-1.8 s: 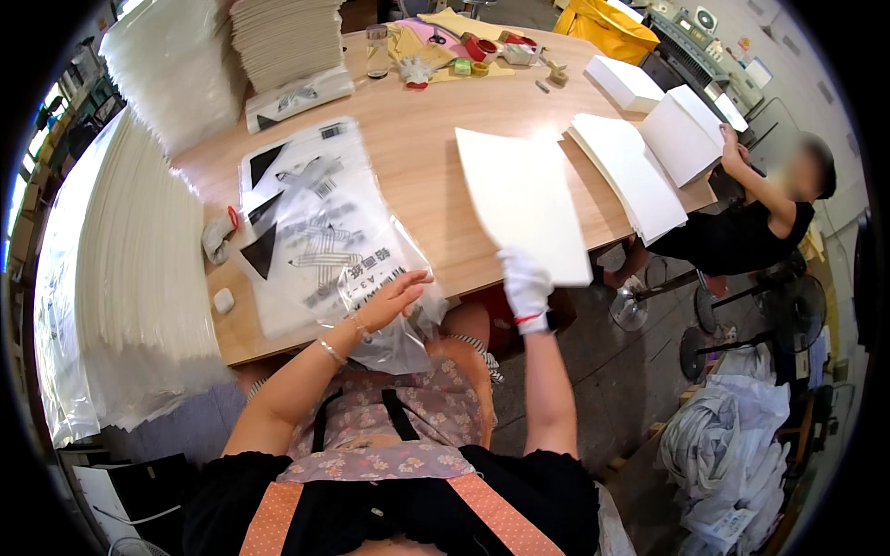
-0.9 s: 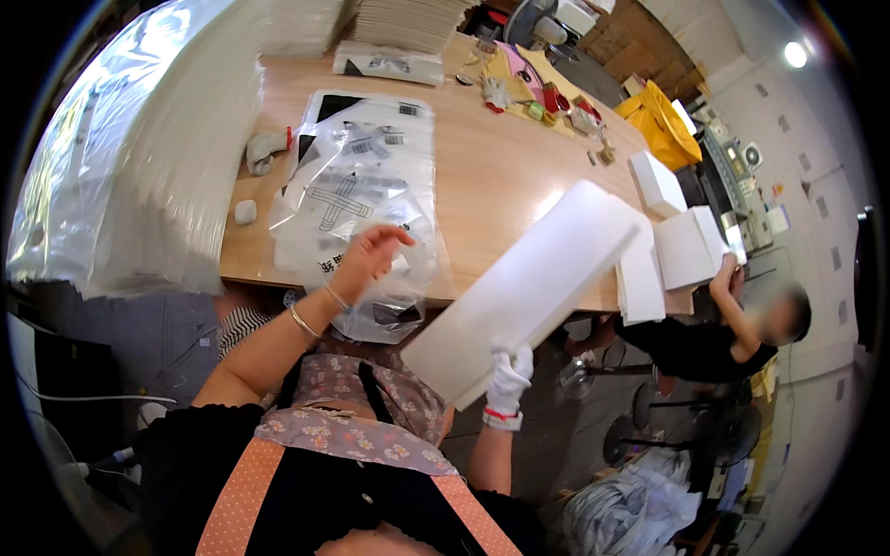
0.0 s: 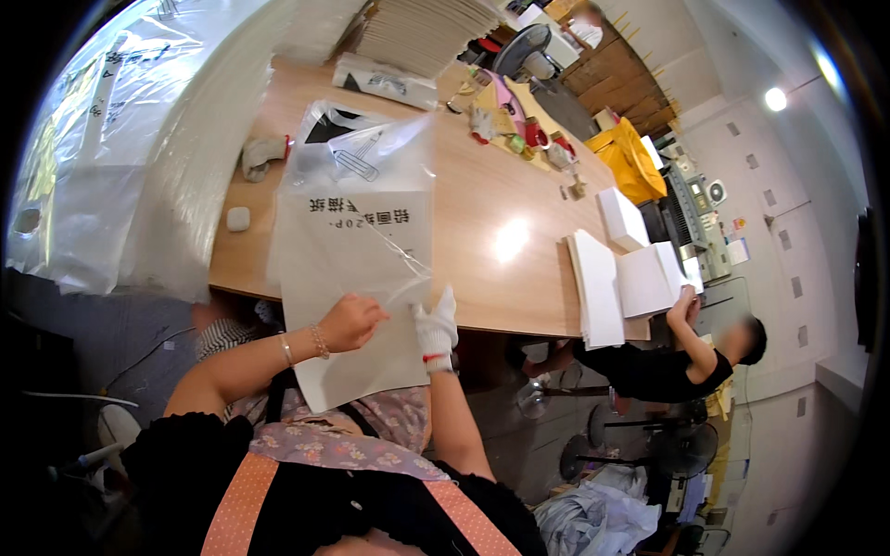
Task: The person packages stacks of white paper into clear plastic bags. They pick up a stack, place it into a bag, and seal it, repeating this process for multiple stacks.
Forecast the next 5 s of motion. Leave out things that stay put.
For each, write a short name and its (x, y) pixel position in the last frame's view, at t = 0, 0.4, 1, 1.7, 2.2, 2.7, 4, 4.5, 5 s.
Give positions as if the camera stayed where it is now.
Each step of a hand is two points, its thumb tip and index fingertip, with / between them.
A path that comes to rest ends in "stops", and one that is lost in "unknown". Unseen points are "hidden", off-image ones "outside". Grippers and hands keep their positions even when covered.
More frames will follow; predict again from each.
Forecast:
stack of white paper: (356, 299) (361, 298) (351, 309) (367, 233) (98, 44) (113, 69) stops
clear printed plastic bag: (356, 202) (381, 183) (351, 309) (372, 233) (91, 64) (105, 79) stops
clear printed plastic bag: hidden hidden (364, 178) (364, 178) (364, 178) (359, 232) (355, 201) stops
left hand: (372, 323)/(387, 313) (310, 238)/(307, 218) (273, 399)/(272, 396) (330, 297)/(339, 297) unknown
right hand: (422, 299)/(446, 287) (438, 265)/(449, 254) (396, 406)/(405, 384) (361, 338)/(350, 324) (162, 227)/(153, 215) (378, 287)/(376, 278) (472, 294)/(480, 290) (475, 294)/(483, 289) (466, 300)/(474, 296)

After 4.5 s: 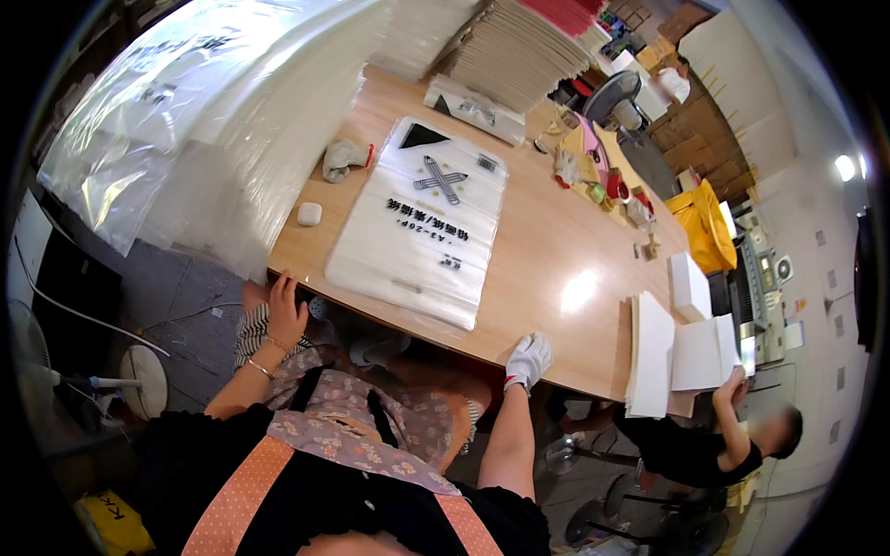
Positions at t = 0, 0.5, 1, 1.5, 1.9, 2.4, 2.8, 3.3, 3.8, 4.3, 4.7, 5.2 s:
white work glove with red cuff: (345, 158) (345, 158) (345, 158) (348, 154) (343, 158) (397, 170) (379, 291) (373, 281) (396, 322) (340, 313) (356, 319) (356, 320)
left hand: (303, 306)/(298, 280) (324, 269)/(325, 245) (362, 196)/(368, 173) (349, 172)/(349, 163) (340, 171)/(340, 167) (386, 174)/(390, 164) (356, 287)/(366, 273) (338, 276)/(354, 261) (355, 309)/(376, 298) (307, 302)/(326, 291) (324, 309)/(342, 295) (324, 307)/(341, 298)
right hand: (528, 339)/(537, 336) (518, 343)/(527, 340) (518, 346)/(527, 343) (517, 346)/(525, 343) (517, 347)/(525, 343) (520, 349)/(527, 345) (518, 344)/(526, 341) (505, 352)/(516, 347) (379, 379)/(371, 378) (404, 380)/(402, 361) (564, 213)/(559, 187) (430, 380)/(424, 375)

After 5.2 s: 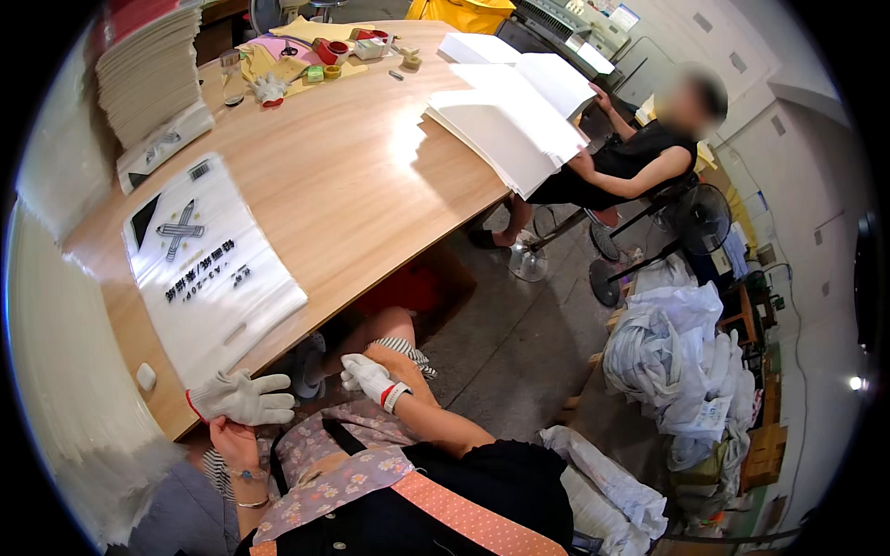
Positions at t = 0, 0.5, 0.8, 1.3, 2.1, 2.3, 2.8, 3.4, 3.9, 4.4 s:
white work glove with red cuff: (241, 398) (284, 417) stops
left hand: (221, 415)/(223, 394) (270, 419)/(276, 415) (273, 417)/(277, 413) (273, 417)/(278, 411) (274, 417)/(279, 411) (275, 417)/(281, 413) (277, 416)/(282, 411) (271, 414)/(277, 408) (277, 419)/(279, 411) (279, 421)/(280, 411)
right hand: (343, 356)/(338, 356) (335, 369)/(332, 367) (333, 372)/(332, 369) (331, 374)/(331, 372) (330, 378)/(330, 375) (331, 380)/(332, 376) (332, 382)/(331, 379) (602, 162)/(599, 167) (381, 378)/(379, 378) (343, 251)/(339, 251)

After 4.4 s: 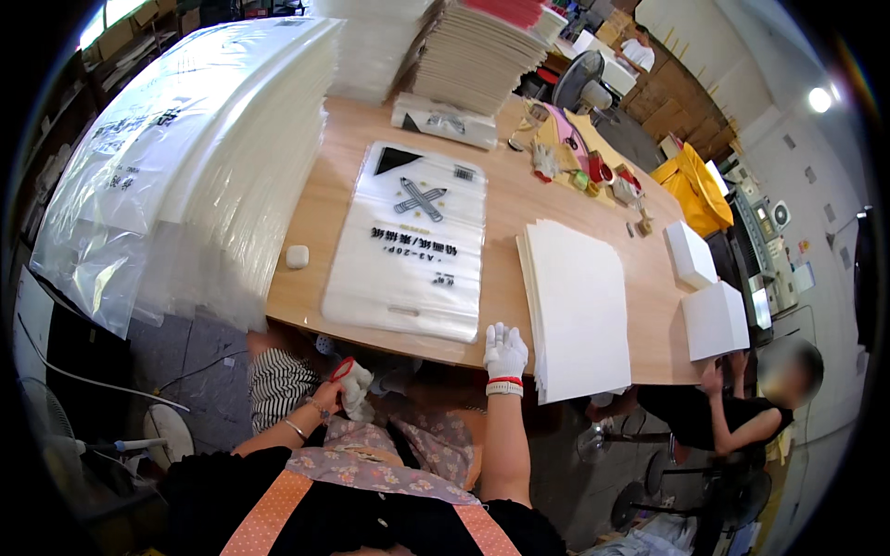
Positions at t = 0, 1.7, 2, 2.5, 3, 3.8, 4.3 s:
white work glove with red cuff: (355, 388) (406, 396) (392, 397) (416, 392) (416, 397) (417, 394) (394, 387)
left hand: (343, 387)/(350, 382) (393, 402)/(399, 383) (383, 411)/(386, 393) (334, 380)/(335, 364) (295, 363)/(286, 349) (345, 382)/(335, 376) (348, 348)/(343, 353)
right hand: (516, 331)/(513, 328) (425, 397)/(400, 394) (402, 399)/(388, 397) (418, 395)/(411, 391) (414, 406)/(413, 400) (417, 402)/(417, 394) (416, 389)/(407, 373)

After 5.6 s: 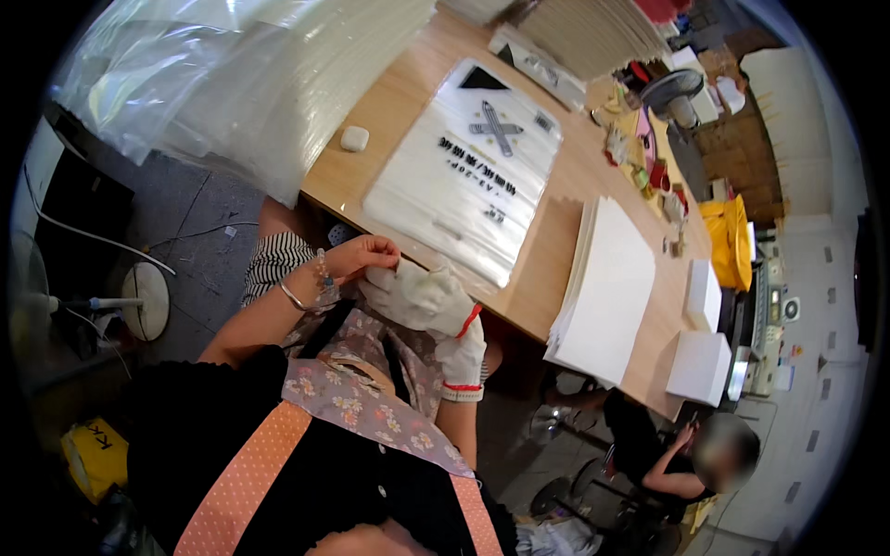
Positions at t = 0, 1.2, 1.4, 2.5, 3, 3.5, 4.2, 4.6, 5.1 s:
white work glove with red cuff: (424, 297) (415, 303) (407, 296) (414, 288) (409, 271) (406, 299) (420, 338) (421, 347) (429, 289)
left hand: (391, 262)/(393, 263) (409, 336)/(421, 326) (403, 332)/(412, 327) (435, 293)/(440, 299) (433, 269)/(448, 276) (431, 282)/(433, 296) (446, 305)/(476, 342) (440, 307)/(479, 346) (421, 233)/(477, 253)
right hand: (470, 311)/(452, 290) (424, 311)/(425, 312) (414, 310)/(416, 305) (386, 318)/(391, 310) (369, 311)/(372, 304) (374, 321)/(376, 314) unknown

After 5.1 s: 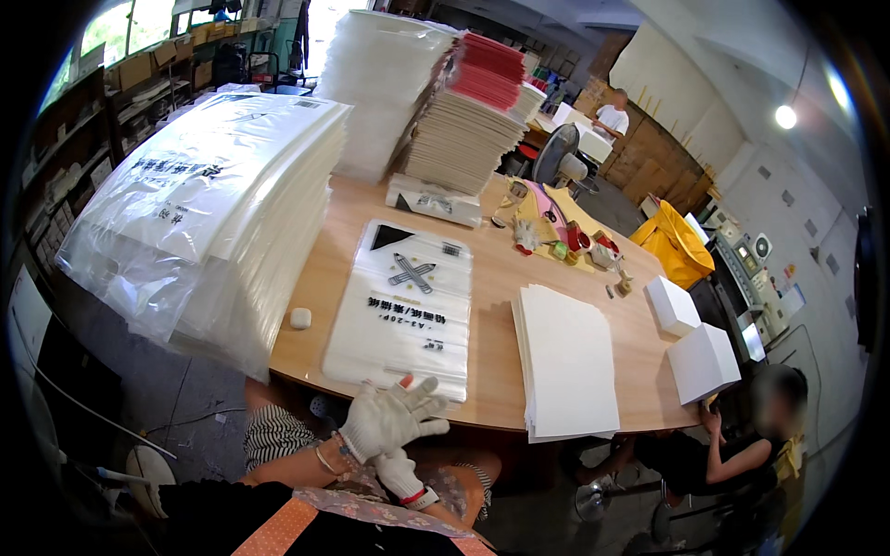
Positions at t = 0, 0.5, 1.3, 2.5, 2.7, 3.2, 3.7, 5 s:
clear printed plastic bag: (405, 309) (405, 309) (407, 311) (413, 311) (414, 335) (410, 333) (410, 333) (416, 319)
stack of white paper: (569, 361) (569, 361) (569, 361) (569, 361) (569, 361) (565, 367) (510, 418) (396, 396)
left hand: (370, 378)/(416, 378) (364, 383)/(407, 372) (399, 368)/(392, 369) (428, 297)/(431, 286) (407, 310)/(410, 286) (488, 425)/(495, 427) (460, 466)/(466, 428) (353, 345)/(356, 338)

